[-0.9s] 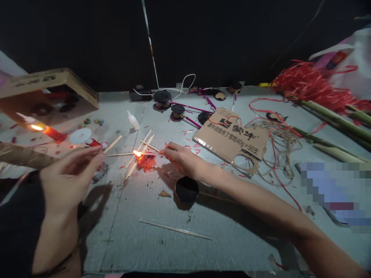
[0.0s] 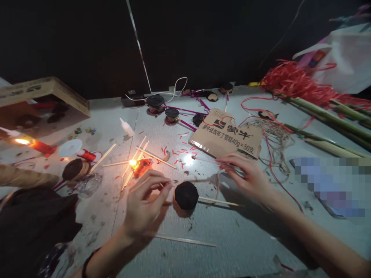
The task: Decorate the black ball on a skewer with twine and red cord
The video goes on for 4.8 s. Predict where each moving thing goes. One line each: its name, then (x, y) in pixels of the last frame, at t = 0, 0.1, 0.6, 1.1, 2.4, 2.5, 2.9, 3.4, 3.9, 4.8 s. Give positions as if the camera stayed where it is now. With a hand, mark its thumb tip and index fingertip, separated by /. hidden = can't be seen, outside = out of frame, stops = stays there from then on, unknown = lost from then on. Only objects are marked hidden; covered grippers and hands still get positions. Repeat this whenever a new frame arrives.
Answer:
translucent glue stick: (207, 159) (205, 161) (200, 173) (196, 177) (195, 180) (196, 180) (196, 181) (196, 182) stops
right hand: (224, 166)/(215, 164) (223, 169)/(214, 166) (220, 177)/(209, 174) (216, 182)/(205, 179) (217, 183)/(205, 181) (217, 184)/(205, 181) (219, 184)/(206, 181) stops

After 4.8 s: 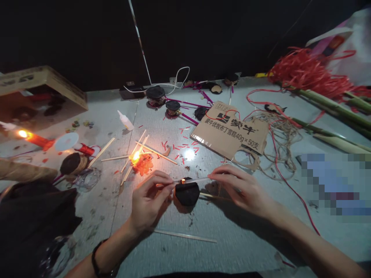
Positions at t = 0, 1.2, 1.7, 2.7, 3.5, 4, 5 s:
translucent glue stick: (198, 180) (198, 180) (197, 179) (190, 170) stops
short glue stick stub: (177, 183) (176, 183) (175, 181) (171, 173) stops
left hand: (171, 184)/(174, 186) (172, 184)/(172, 187) (170, 183)/(170, 186) (169, 175)/(167, 176) stops
right hand: (223, 181)/(208, 179) (222, 182)/(209, 179) (221, 181)/(208, 179) (214, 174)/(200, 173) stops

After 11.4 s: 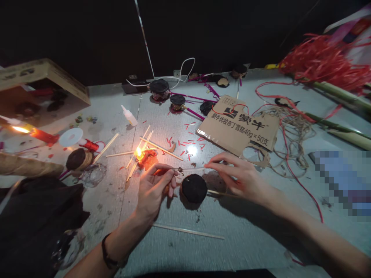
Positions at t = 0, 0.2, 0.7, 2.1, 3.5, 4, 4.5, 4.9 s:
left hand: (174, 171)/(173, 172) (175, 171)/(173, 173) (180, 175)/(175, 175) (176, 171)/(174, 175) (176, 179)/(178, 179) stops
right hand: (220, 170)/(203, 169) (221, 169)/(204, 167) (224, 167)/(207, 165) (220, 170)/(205, 168) (198, 173)/(195, 170) (200, 173)/(196, 175) stops

